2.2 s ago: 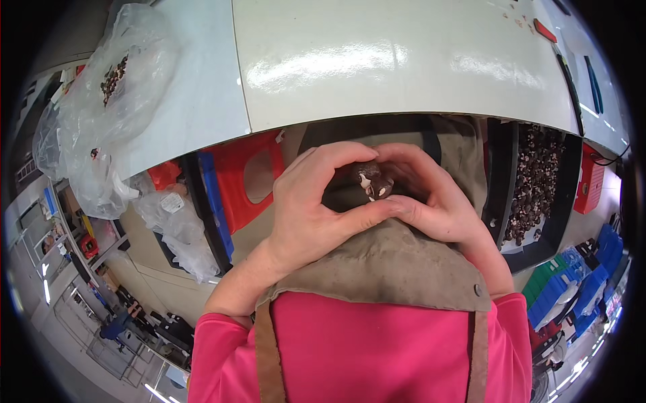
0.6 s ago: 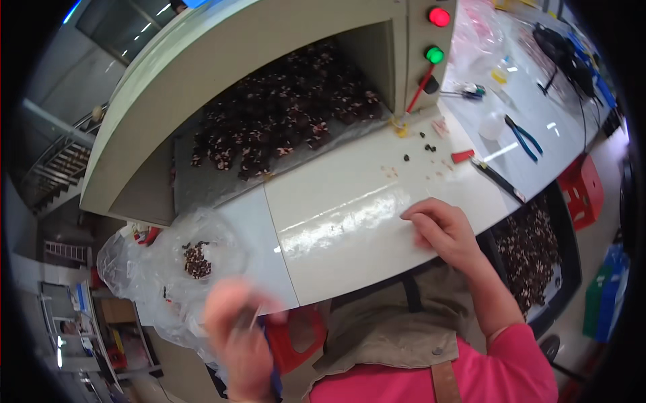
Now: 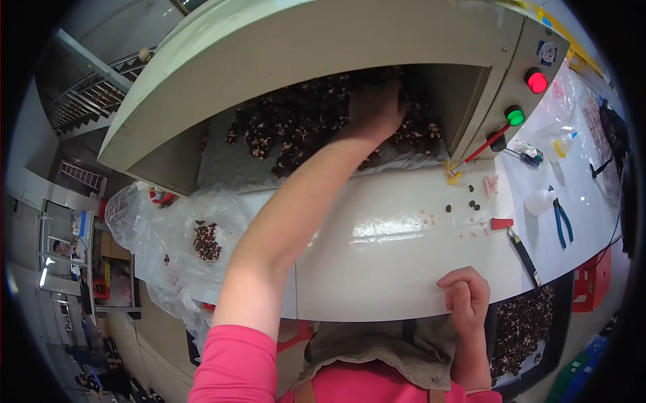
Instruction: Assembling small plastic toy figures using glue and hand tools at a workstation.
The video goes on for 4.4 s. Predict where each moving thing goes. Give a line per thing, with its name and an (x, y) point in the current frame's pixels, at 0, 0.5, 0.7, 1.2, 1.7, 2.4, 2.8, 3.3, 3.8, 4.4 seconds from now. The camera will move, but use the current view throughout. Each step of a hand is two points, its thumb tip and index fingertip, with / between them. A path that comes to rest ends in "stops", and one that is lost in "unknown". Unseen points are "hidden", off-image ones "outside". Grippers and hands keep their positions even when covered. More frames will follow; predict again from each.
small brown toy figure with red bib: hidden hidden hidden (342, 238) (359, 370) (367, 352) (365, 350) stops
left hand: (405, 101)/(395, 84) (292, 91)/(286, 85) (283, 97)/(280, 91) (333, 230)/(336, 198) (358, 358)/(362, 334) (355, 347)/(366, 337) (354, 345)/(366, 334) (358, 346)/(367, 332) (354, 343)/(364, 331) (350, 339)/(363, 329)
right hand: (455, 279)/(442, 284) (452, 277)/(440, 281) (451, 276)/(439, 281) (433, 293)/(431, 285) (361, 379)/(367, 357) (369, 364)/(378, 349) (368, 360)/(375, 350) (365, 363)/(379, 345) (365, 360)/(376, 347) (366, 357)/(376, 348)

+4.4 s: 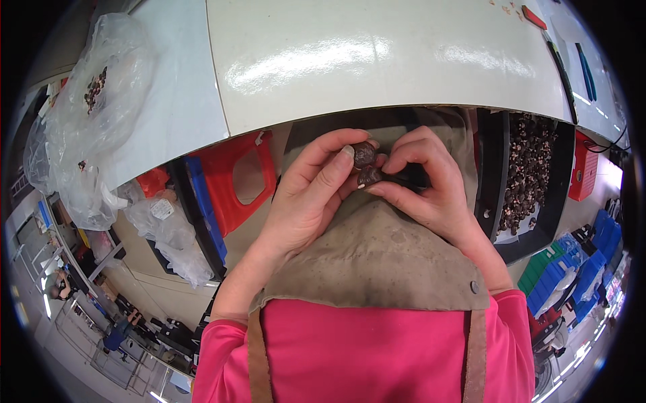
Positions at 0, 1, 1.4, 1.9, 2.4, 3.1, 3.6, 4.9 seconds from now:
small brown toy figure with red bib: (365, 165) (374, 174) (373, 173) (367, 183) (365, 186) (377, 190) (380, 191) (359, 172)
white glue bottle with needle tip: (563, 26) (563, 26) (563, 26) (563, 26) (563, 26) (563, 26) (563, 26) (555, 193)
left hand: (342, 153)/(361, 132) (360, 169)/(377, 138) (354, 169)/(385, 152) (347, 173)/(377, 156) (347, 177)/(376, 153) (365, 190)/(388, 158) (374, 197)/(391, 162) (346, 184)/(360, 131)
right hand: (375, 188)/(393, 166) (377, 186)/(371, 147) (378, 182)/(371, 144) (368, 195)/(366, 155) (366, 195)/(366, 157) (379, 210)/(383, 153) unknown

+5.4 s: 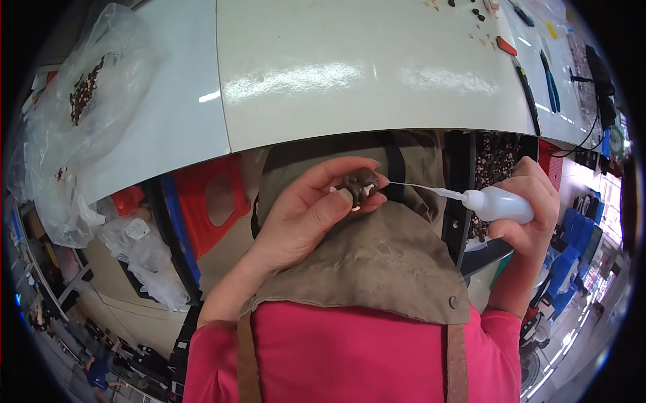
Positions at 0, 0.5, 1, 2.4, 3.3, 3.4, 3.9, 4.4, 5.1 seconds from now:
small brown toy figure with red bib: (358, 186) (365, 189) (355, 185) (339, 182) (340, 179) (335, 176) (334, 173) (334, 175) (339, 177)
white glue bottle with needle tip: (500, 205) (499, 208) (493, 202) (479, 196) (492, 201) (479, 198) (465, 198) stops
left hand: (344, 194)/(369, 160) (350, 196)/(376, 164) (335, 184)/(367, 160) (315, 174)/(356, 164) (331, 195)/(348, 152) (332, 196)/(343, 146) (338, 204)/(334, 146) (341, 206)/(332, 146) (350, 213)/(336, 149)
right hand: (480, 247)/(503, 188) (476, 243)/(501, 190) (469, 238)/(496, 182) (458, 236)/(487, 174) (467, 249)/(494, 181) (459, 245)/(485, 180) (441, 233)/(468, 180) (437, 233)/(466, 181) (442, 234)/(472, 181)

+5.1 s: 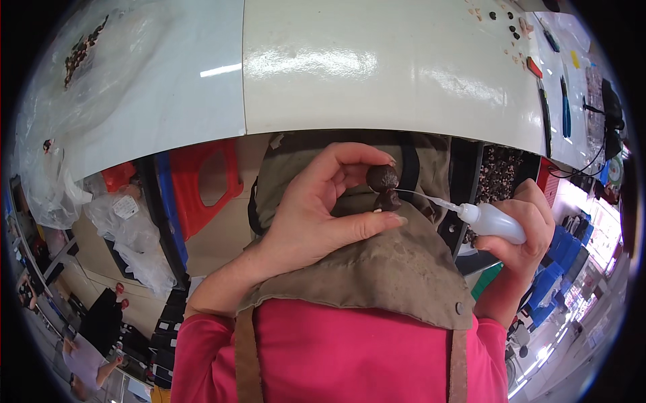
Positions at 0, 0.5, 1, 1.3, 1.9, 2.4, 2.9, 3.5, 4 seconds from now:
small brown toy figure with red bib: (384, 187) (373, 184) (373, 183) (372, 184) (385, 185) (390, 169) (354, 38) (426, 64) (422, 82)
white glue bottle with needle tip: (495, 224) (485, 221) (484, 220) (486, 219) (499, 210) (578, 88) (556, 54) stops
left hand: (390, 225)/(383, 157) (380, 223)/(375, 158) (378, 219)/(376, 157) (376, 217)/(381, 158) (389, 220)/(397, 156) (390, 179)/(391, 127) (344, 7)/(363, 25) (445, 28)/(418, 31) (442, 50)/(416, 51)
right hand: (468, 252)/(500, 205) (459, 249)/(492, 203) (458, 249)/(491, 203) (459, 249)/(493, 201) (480, 245)/(503, 192) (571, 88)/(567, 76) (533, 65)/(551, 54) (417, 94)/(438, 49) (416, 110)/(441, 75)

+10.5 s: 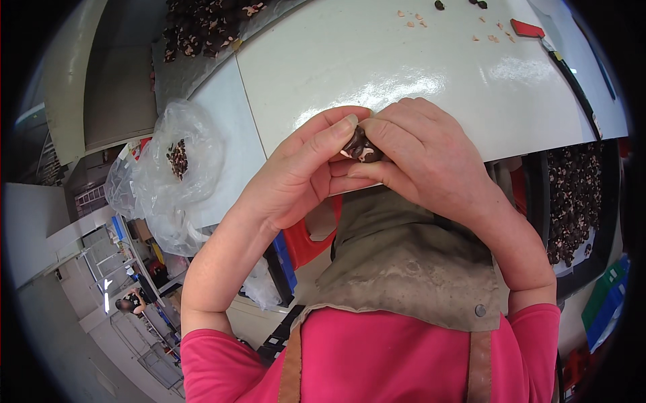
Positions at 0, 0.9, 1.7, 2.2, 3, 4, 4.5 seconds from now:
small brown toy figure with red bib: (361, 146) (361, 147) (360, 147) (361, 145) (330, 152) (333, 158) (345, 158)
left hand: (344, 115)/(367, 115) (343, 116)/(368, 117) (344, 117)/(366, 118) (342, 115)/(365, 114) (340, 178)/(309, 135) (351, 176)/(320, 134) (359, 177)/(323, 134)

